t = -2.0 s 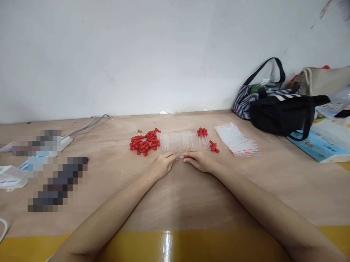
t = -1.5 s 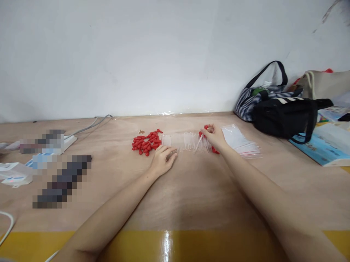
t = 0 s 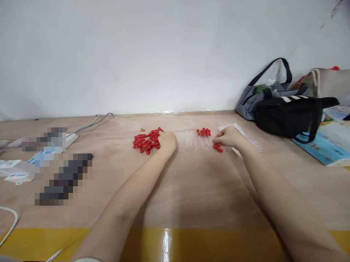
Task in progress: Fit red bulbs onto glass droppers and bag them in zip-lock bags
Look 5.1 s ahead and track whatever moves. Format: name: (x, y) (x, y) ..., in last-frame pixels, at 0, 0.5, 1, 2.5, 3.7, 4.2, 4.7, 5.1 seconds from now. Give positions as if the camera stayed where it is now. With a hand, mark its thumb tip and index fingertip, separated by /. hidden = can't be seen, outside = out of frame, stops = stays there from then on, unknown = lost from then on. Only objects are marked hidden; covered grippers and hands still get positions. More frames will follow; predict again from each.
red rubber bulb: (217, 140) (196, 145) (192, 153) (190, 155) (210, 132) stops
clear glass dropper tube: (176, 142) (179, 148) (183, 153) (183, 155) (211, 142) stops
red rubber bulb: (218, 146) (218, 146) (218, 146) (218, 146) (218, 146) (217, 142) (217, 135) (188, 150)
clear glass dropper tube: hidden hidden hidden hidden hidden hidden (174, 143) (181, 150)
left hand: (172, 138)/(170, 138) (174, 151)/(176, 150) (176, 155)/(179, 153) (177, 157)/(183, 155) (168, 143)/(165, 142) (169, 137)/(163, 136) (172, 135)/(168, 135) (175, 153)/(178, 150)
right hand: (215, 142)/(215, 142) (194, 147)/(192, 144) (190, 155)/(186, 154) (188, 157)/(185, 155) (214, 138)/(218, 140) (216, 144)/(221, 144) (215, 138)/(218, 139) (188, 151)/(186, 150)

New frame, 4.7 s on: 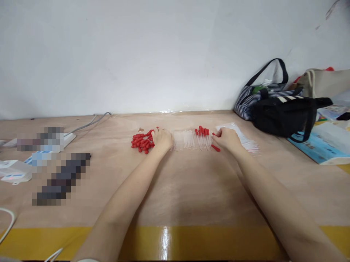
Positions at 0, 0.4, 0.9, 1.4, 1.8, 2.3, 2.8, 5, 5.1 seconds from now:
red rubber bulb: (214, 135) (187, 149) (189, 152) (189, 155) (190, 154) (195, 152) (193, 154) (209, 132) (209, 132)
clear glass dropper tube: (172, 142) (179, 150) (180, 153) (181, 156) (182, 154) (184, 152) (183, 154) (210, 142) (210, 142)
left hand: (170, 134)/(167, 135) (174, 152)/(176, 149) (172, 155)/(179, 152) (172, 156)/(181, 154) (178, 157)/(184, 155) (178, 156)/(181, 152) (177, 155)/(180, 154) (172, 150)/(172, 147) (172, 150)/(172, 148)
right hand: (213, 137)/(216, 138) (186, 150)/(185, 150) (188, 154)/(185, 154) (186, 157)/(185, 158) (185, 157)/(183, 156) (191, 154)/(190, 151) (190, 156)/(189, 157) unknown

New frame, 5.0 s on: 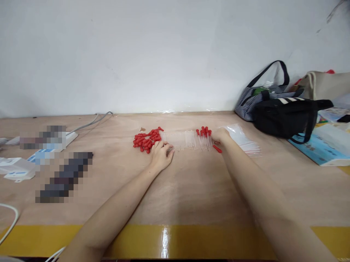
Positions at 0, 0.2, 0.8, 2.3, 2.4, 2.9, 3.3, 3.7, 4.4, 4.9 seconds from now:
red rubber bulb: (218, 149) (218, 149) (225, 154) (176, 151) (175, 150) (174, 149) (175, 149) (177, 155) (179, 157) (215, 130)
clear glass dropper tube: hidden hidden hidden (185, 151) (185, 150) (187, 147) (185, 151) (185, 155) (184, 156) (218, 138)
left hand: (174, 150)/(173, 147) (174, 150)/(173, 148) (174, 151)/(173, 149) (178, 153)/(180, 150) (178, 152)/(179, 150) (176, 150)/(177, 149) (177, 151)/(179, 150) (180, 156)/(181, 156) (181, 158)/(183, 157) (174, 150)/(172, 139)

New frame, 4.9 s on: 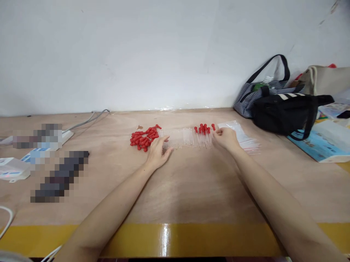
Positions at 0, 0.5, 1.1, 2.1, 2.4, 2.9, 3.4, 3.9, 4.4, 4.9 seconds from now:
red rubber bulb: hidden hidden hidden hidden hidden (149, 134) (175, 143) (176, 146) (177, 147) (179, 153)
clear glass dropper tube: hidden hidden hidden hidden hidden (187, 139) (189, 142) (186, 146) (186, 147) (187, 153)
left hand: (171, 148)/(169, 137) (172, 149)/(172, 142) (171, 148)/(170, 144) (154, 136)/(154, 137) (152, 136)/(151, 138) (153, 135)/(152, 137) (176, 146)/(176, 139) (179, 148)/(175, 145) (181, 149)/(181, 145) (182, 154)/(184, 155)

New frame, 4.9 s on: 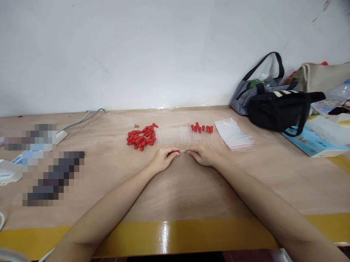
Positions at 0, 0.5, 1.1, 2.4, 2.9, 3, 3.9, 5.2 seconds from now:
red rubber bulb: (176, 151) (174, 154) (174, 151) (211, 123) (213, 128) stops
clear glass dropper tube: (184, 151) (181, 154) (183, 150) (213, 134) (210, 136) (209, 136) hidden (218, 138)
red rubber bulb: hidden hidden hidden hidden hidden hidden (146, 133) (177, 148)
left hand: (179, 153)/(181, 153) (181, 156)/(183, 156) (178, 153)/(180, 150) (178, 154)/(176, 141) (178, 155)/(177, 145) (179, 155)/(177, 145) (158, 139)/(157, 138) (179, 150)/(174, 148)
right hand: (188, 152)/(182, 153) (185, 155)/(180, 155) (187, 151)/(185, 152) (211, 131)/(212, 130) (213, 134)/(213, 133) (212, 135)/(211, 135) (209, 131)/(212, 131) (191, 145)/(188, 145)

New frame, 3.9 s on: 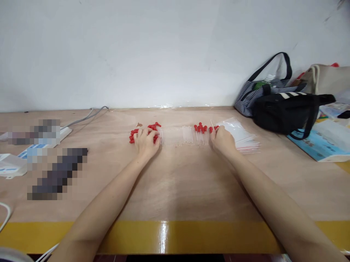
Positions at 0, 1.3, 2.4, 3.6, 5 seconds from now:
red rubber bulb: (149, 132) (180, 147) (178, 151) (214, 121) (215, 127)
clear glass dropper tube: hidden (189, 143) (187, 151) (217, 132) (213, 135)
left hand: (161, 138)/(160, 137) (182, 150)/(177, 147) (182, 153)/(183, 152) (177, 150)/(176, 144) (178, 150)/(177, 151)
right hand: (213, 131)/(215, 132) (194, 145)/(190, 145) (192, 152)/(190, 154) (216, 132)/(214, 134) (211, 132)/(213, 133)

